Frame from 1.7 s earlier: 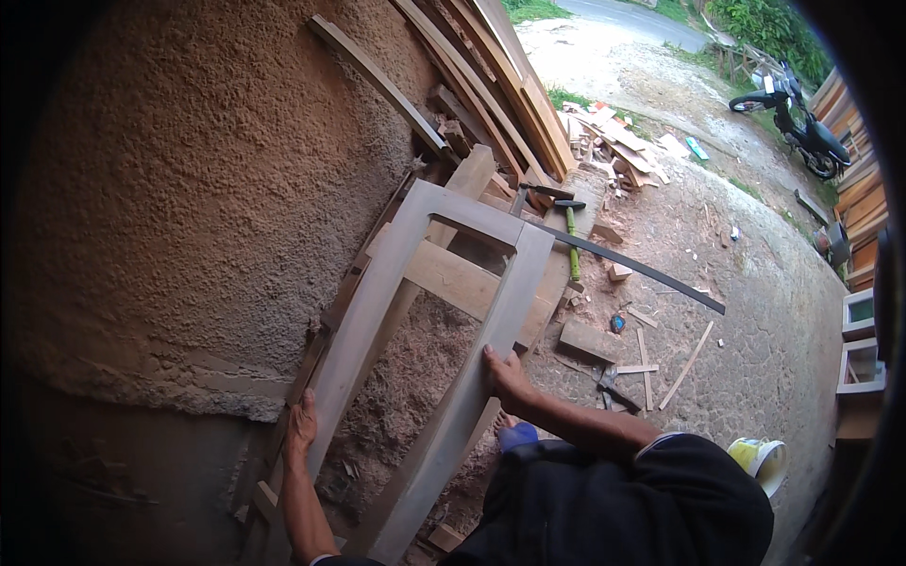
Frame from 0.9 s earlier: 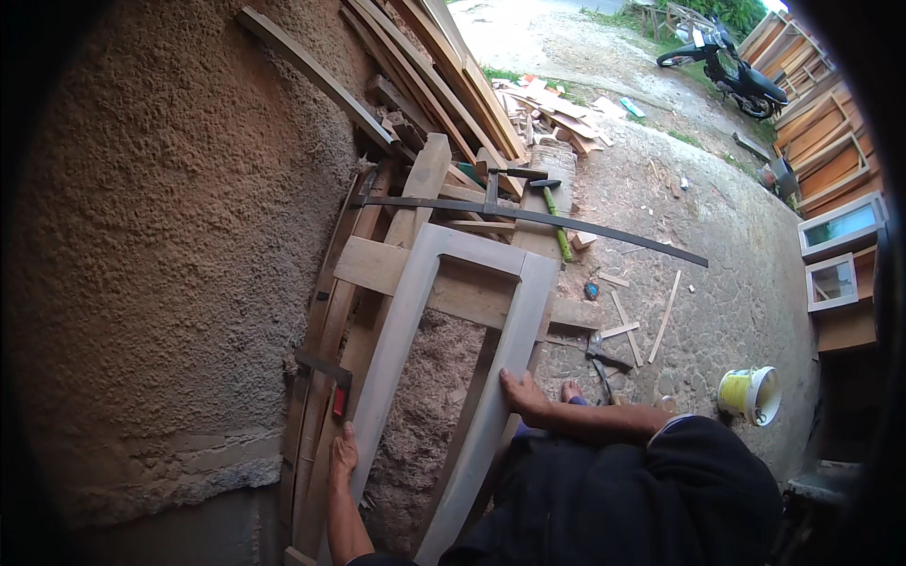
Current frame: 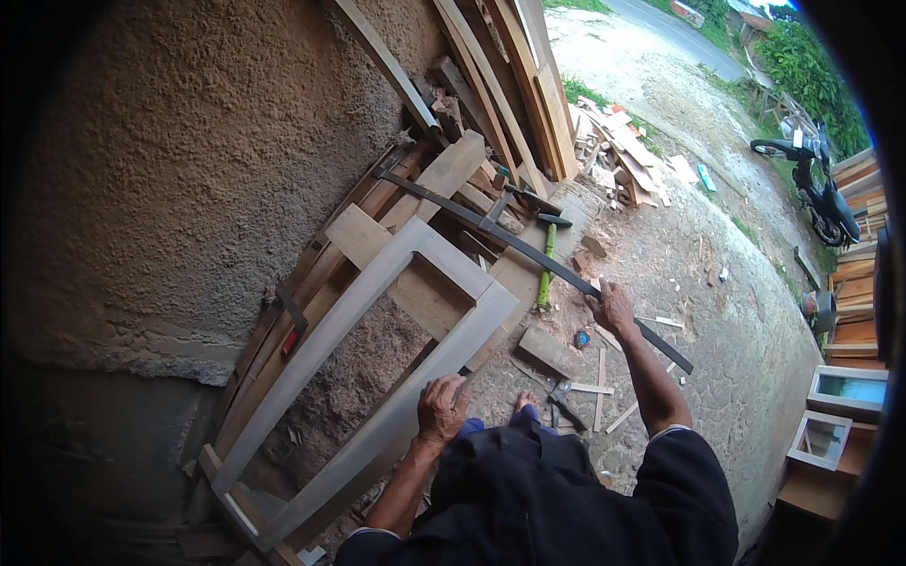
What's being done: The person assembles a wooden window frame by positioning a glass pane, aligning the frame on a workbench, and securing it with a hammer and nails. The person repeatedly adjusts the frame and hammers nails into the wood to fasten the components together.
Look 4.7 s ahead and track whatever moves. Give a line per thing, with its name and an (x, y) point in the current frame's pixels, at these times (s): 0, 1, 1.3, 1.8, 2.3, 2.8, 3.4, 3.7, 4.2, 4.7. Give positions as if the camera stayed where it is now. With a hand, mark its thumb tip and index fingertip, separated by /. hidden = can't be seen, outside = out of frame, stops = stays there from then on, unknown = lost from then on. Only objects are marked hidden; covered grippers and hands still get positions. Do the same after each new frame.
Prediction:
long metal bar clamp: (538, 258) (497, 254) (472, 304) (472, 367) stops
left hand: (466, 390)/(461, 377) (508, 334)/(519, 335) (446, 289)/(475, 280) (474, 354)/(492, 355) (480, 358)/(495, 362) (483, 363)/(492, 372) stops
right hand: (587, 299)/(599, 284) (570, 332)/(590, 339) (573, 414)/(594, 416) (582, 464)/(597, 459) (576, 465)/(587, 461) (572, 465)/(585, 461) (583, 366)/(567, 374) (573, 377)/(577, 372) (579, 376)/(572, 366) (536, 434)/(542, 416)

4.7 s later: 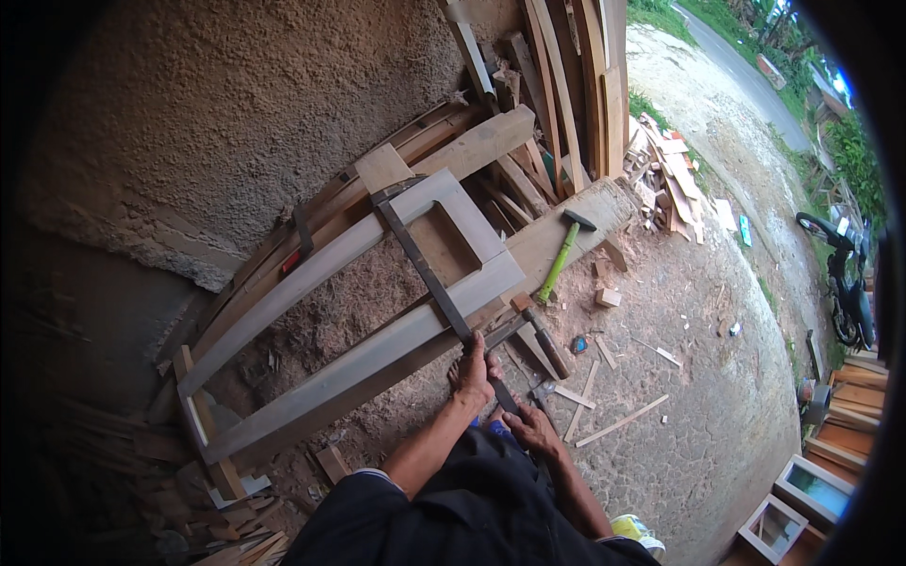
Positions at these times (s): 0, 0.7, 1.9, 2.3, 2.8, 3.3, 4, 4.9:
pale wooden window frame: (378, 351) (378, 351) (378, 351) (378, 351) (411, 317) (425, 342) (422, 349) (412, 358)
left hand: (472, 330)/(485, 349) (462, 318)/(474, 335) (455, 314)/(467, 350) (454, 316)/(467, 351) (544, 312)/(519, 299) (541, 309)/(518, 301) (542, 307)/(521, 303) (448, 175)/(437, 182)
right hand: (505, 420)/(517, 405) (504, 420)/(514, 424) (557, 356)/(543, 360) (546, 356)/(546, 360) (548, 355)/(541, 370) (553, 362)/(545, 373) (530, 354)/(545, 331) (530, 353)/(538, 357)

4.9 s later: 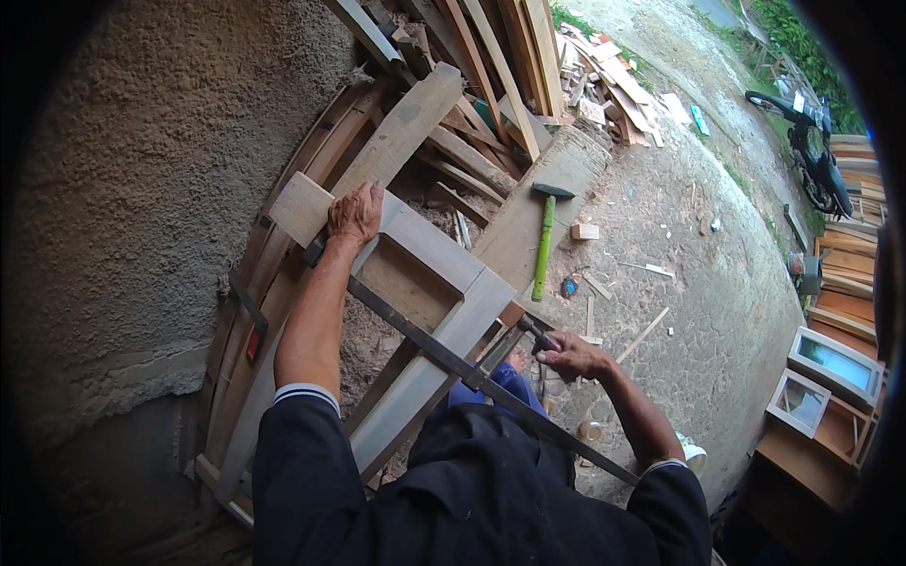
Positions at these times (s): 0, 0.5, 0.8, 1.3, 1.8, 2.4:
left hand: (380, 183)/(369, 192) (403, 188)/(393, 169) (530, 319)/(508, 309) (527, 313)/(508, 310) (526, 314)/(507, 313) (530, 312)/(513, 307)
right hand: (539, 357)/(547, 353) (528, 349)/(543, 340) (527, 347)/(539, 337) (526, 348)/(537, 343) (521, 357)/(531, 349) (530, 355)/(539, 350)

